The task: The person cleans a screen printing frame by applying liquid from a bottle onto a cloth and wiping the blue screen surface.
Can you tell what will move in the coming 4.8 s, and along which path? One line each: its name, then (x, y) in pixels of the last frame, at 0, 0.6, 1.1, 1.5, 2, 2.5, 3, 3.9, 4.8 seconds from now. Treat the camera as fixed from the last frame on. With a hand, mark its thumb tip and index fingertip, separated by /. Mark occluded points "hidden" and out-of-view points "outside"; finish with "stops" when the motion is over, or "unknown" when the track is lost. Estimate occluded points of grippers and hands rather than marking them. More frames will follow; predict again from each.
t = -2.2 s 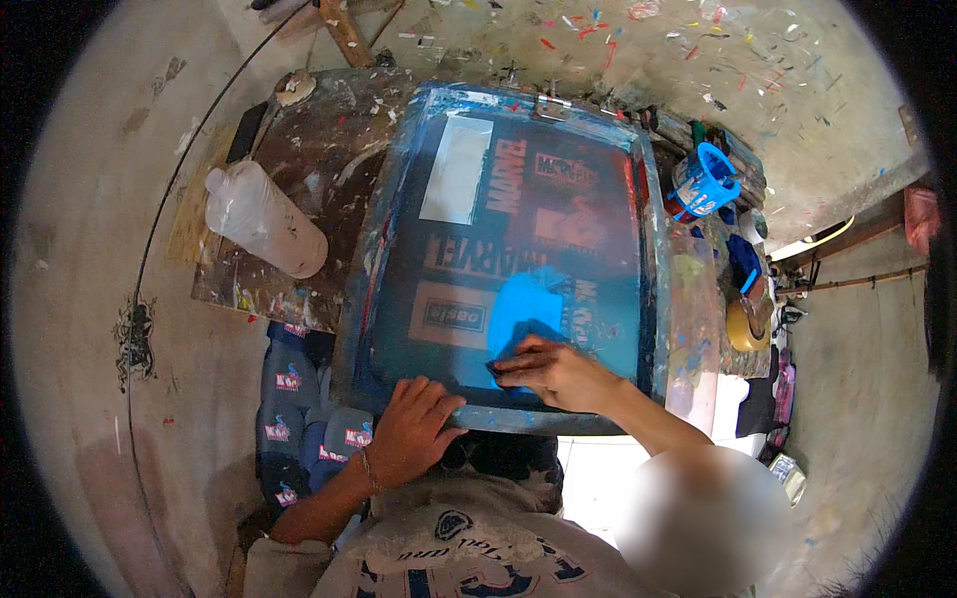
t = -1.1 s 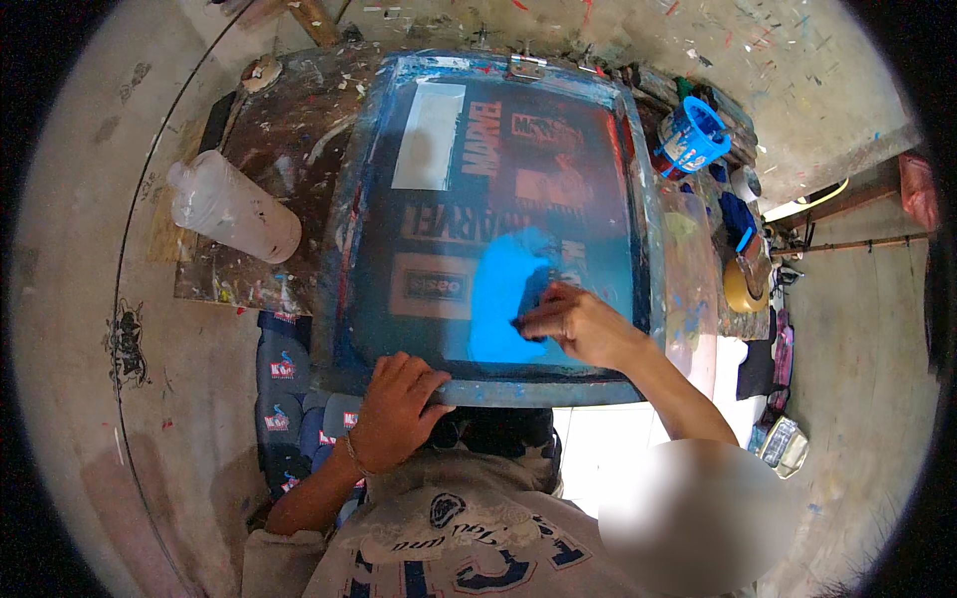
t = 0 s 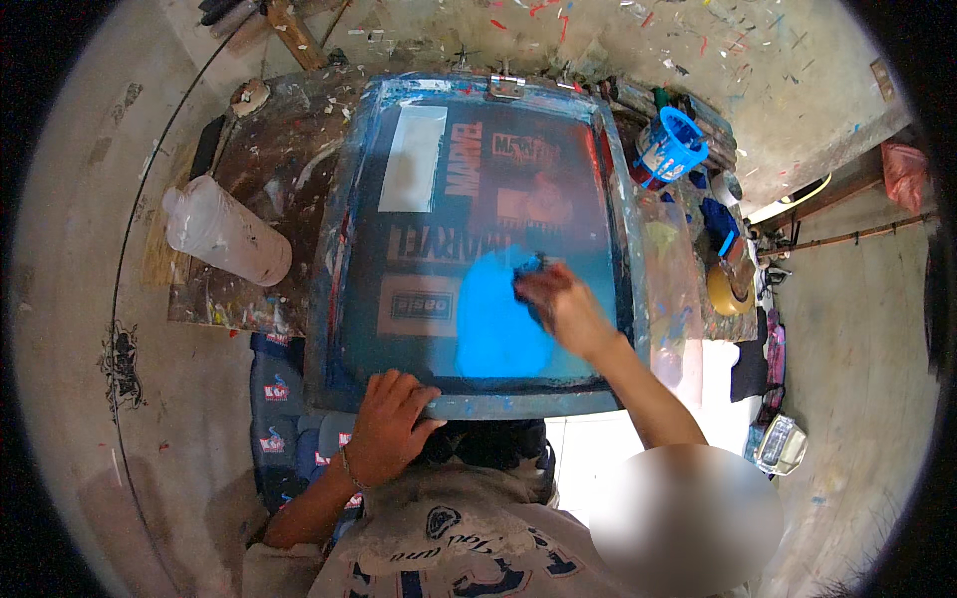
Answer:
small blue rag: (529, 280) (509, 297) (508, 317) (520, 269) (485, 307) (509, 340) (498, 270) (586, 407) hidden
right hand: (536, 315)/(517, 299) (526, 300)/(514, 282) (519, 340)/(505, 314) (535, 293)/(512, 270) (513, 334)/(481, 322) (530, 355)/(493, 356) (516, 302)/(488, 294) (590, 423)/(597, 388) (488, 347)/(477, 332)

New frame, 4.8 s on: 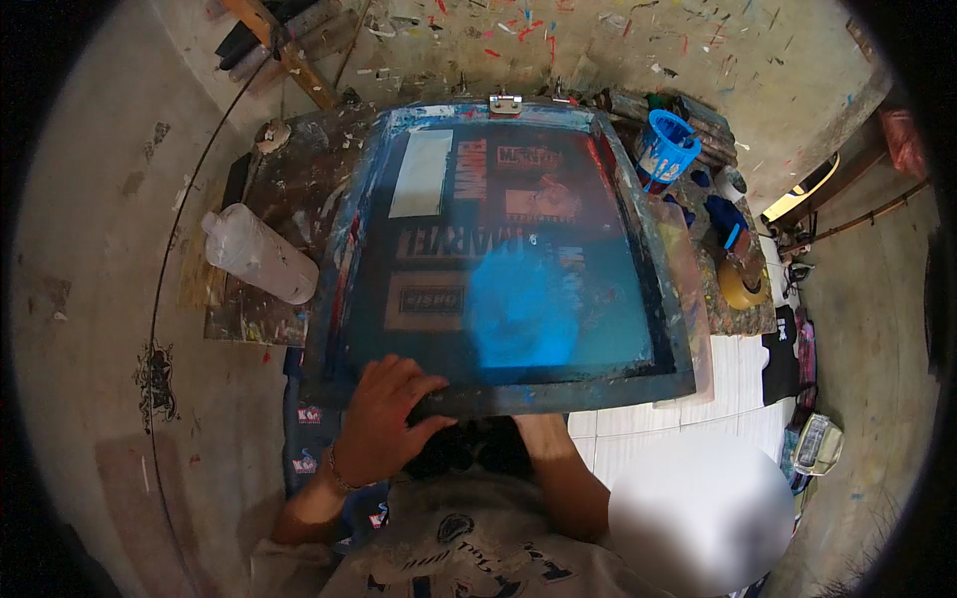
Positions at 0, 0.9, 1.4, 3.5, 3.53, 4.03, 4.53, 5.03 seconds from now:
small blue rag: hidden hidden hidden hidden hidden (594, 419) (535, 324) (535, 284)
right hand: (505, 354)/(495, 341) (494, 360)/(493, 343) (507, 345)/(505, 331) (500, 334)/(499, 318) (501, 341)/(499, 325) (599, 414)/(591, 393) (554, 334)/(524, 324) (543, 316)/(511, 313)

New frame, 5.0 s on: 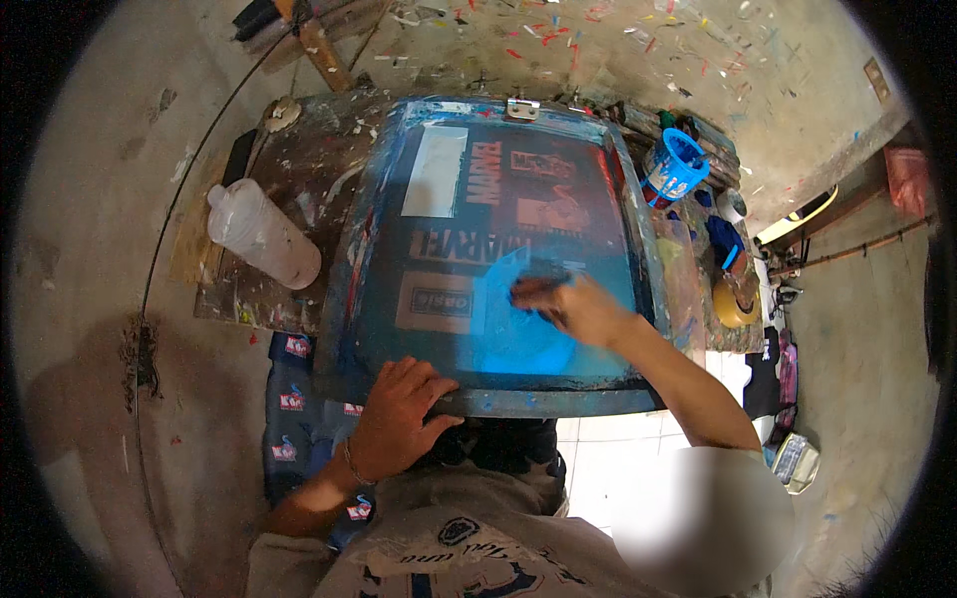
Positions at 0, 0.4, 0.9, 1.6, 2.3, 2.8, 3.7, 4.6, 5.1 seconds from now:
small blue rag: (535, 287) (519, 280) (664, 268) (693, 249) stops
dark navy cloth: (724, 238) (724, 238) (724, 238) (711, 237) (723, 223) (521, 232) (585, 305) (545, 325) (557, 275)
left hand: (455, 422)/(450, 386) (446, 422)/(442, 389) (419, 421)/(412, 385) (416, 429)/(421, 397) (443, 423)/(439, 391) (458, 429)/(455, 394) (453, 426)/(450, 390) stops
right hand: (543, 319)/(511, 313) (528, 317)/(500, 307) (681, 270)/(675, 251) (706, 236)/(725, 231) (736, 215)/(724, 194) (523, 255)/(517, 223) (594, 303)/(573, 285) (561, 363)/(536, 336) (584, 307)/(555, 287)

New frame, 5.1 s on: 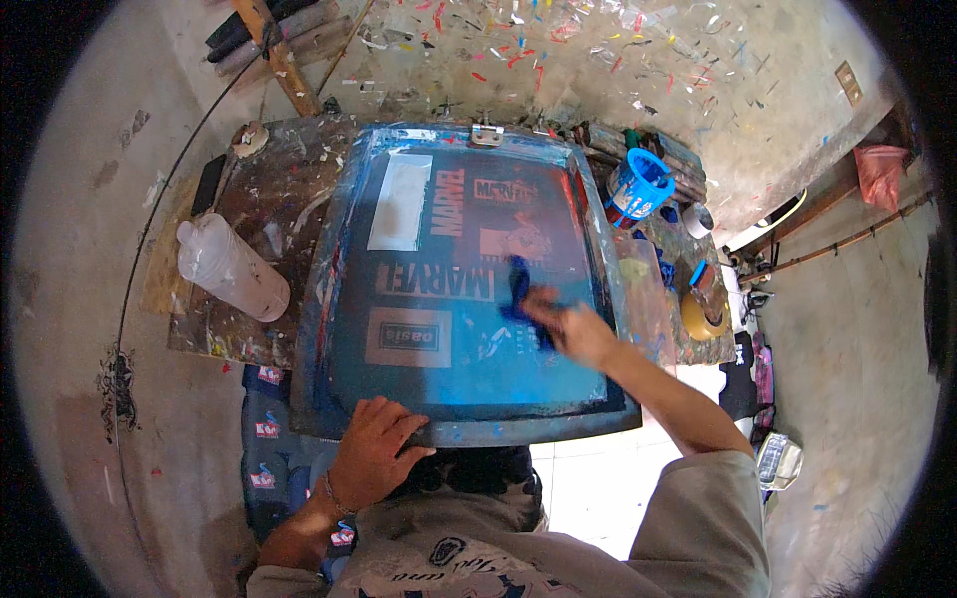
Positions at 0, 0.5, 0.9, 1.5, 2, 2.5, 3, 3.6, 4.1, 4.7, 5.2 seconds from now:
blue screen printing frame: (470, 280) (463, 281) (456, 282) (461, 281) (463, 279) (457, 281) (483, 274) (485, 270) (489, 275) (477, 275) (547, 71)
dark navy cloth: (526, 302) (466, 292) (442, 344) (431, 359) (471, 334) (608, 442) (544, 445) (486, 444) (519, 468) (499, 414) (482, 369)
left hand: (427, 453)/(423, 421) (428, 456)/(422, 423) (428, 455)/(423, 422) (428, 456)/(424, 423) (429, 456)/(425, 422) (429, 454)/(422, 420) (426, 451)/(416, 403) (422, 454)/(411, 408) (423, 454)/(414, 410) (420, 448)/(411, 400) outside
right hand: (553, 332)/(524, 314) (492, 321)/(468, 306) (498, 357)/(467, 354) (486, 366)/(450, 362) (496, 342)/(464, 332) (624, 442)/(612, 439) (514, 371)/(509, 349) (509, 330)/(503, 309) (555, 423)/(530, 408) (515, 348)/(512, 335) (489, 398)/(495, 352)

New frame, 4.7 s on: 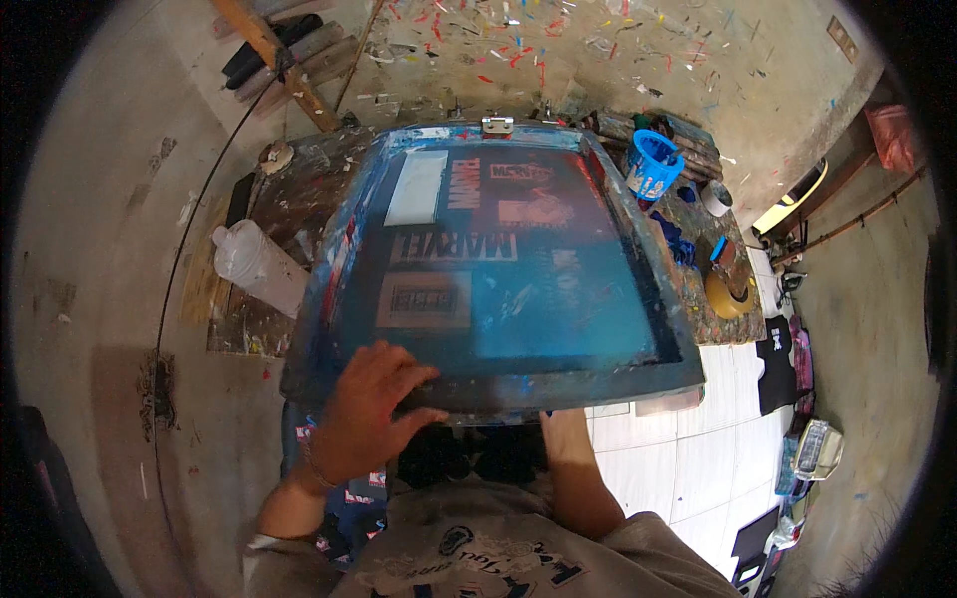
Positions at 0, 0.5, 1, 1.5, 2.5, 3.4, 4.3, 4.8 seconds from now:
blue screen printing frame: (487, 251) (507, 64) (494, 66) (499, 56) outside outside outside (516, 52)
dark navy cloth: (524, 395) (508, 352) (462, 368) (459, 366) (495, 17) (541, 46) (511, 24) (559, 194)
left hand: (439, 419)/(430, 371) outside outside outside outside outside outside (393, 61)/outside
right hand: (541, 332)/(539, 320) (516, 380)/(520, 334) (487, 385)/(474, 355) (479, 391)/(469, 363) (500, 33)/(487, 4) (544, 60)/(530, 34) (519, 46)/(495, 17) (569, 220)/(552, 201)

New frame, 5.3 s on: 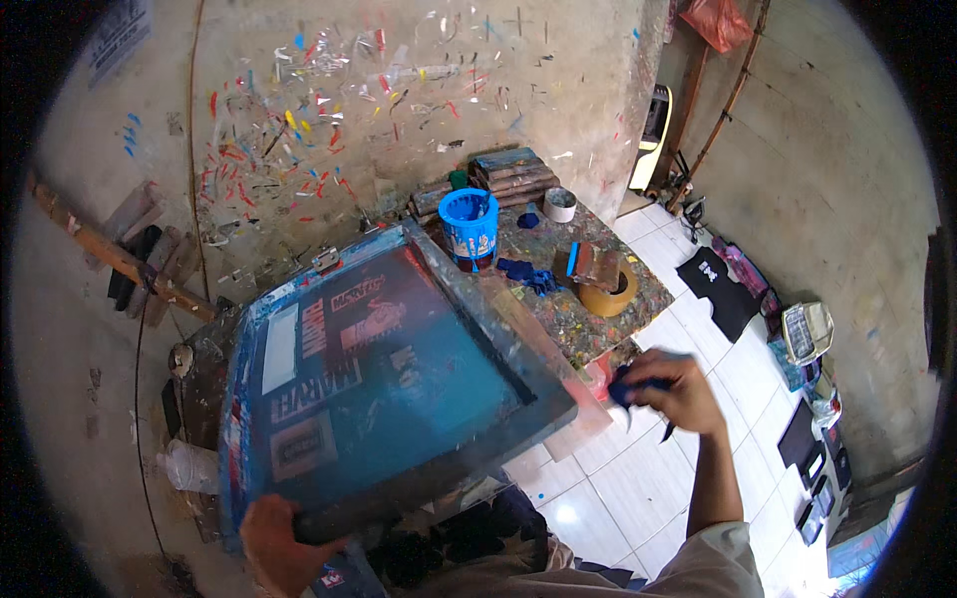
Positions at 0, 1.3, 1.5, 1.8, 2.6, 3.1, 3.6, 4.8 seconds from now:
blue screen printing frame: (371, 381) (381, 390) (389, 390) (395, 395) (386, 399) stops
dark navy cloth: (634, 389) (527, 232) stops
metal clamp: (325, 260) (325, 260) (325, 260) (325, 260) (341, 285) (343, 294) (343, 287) (208, 363)
left hand: (347, 537)/(297, 515) (389, 555)/(360, 534) (404, 552)/(380, 528) (404, 549)/(388, 528) (339, 250)/(325, 273) (325, 259)/(319, 262) (344, 251)/(330, 251) (205, 334)/(200, 342)
right hand: (630, 398)/(627, 383) (552, 329)/(536, 277) (524, 295)/(498, 244) (492, 389)/(464, 346) (675, 375)/(664, 364) (625, 351)/(628, 341) (618, 349)/(612, 352) (624, 353)/(617, 349)

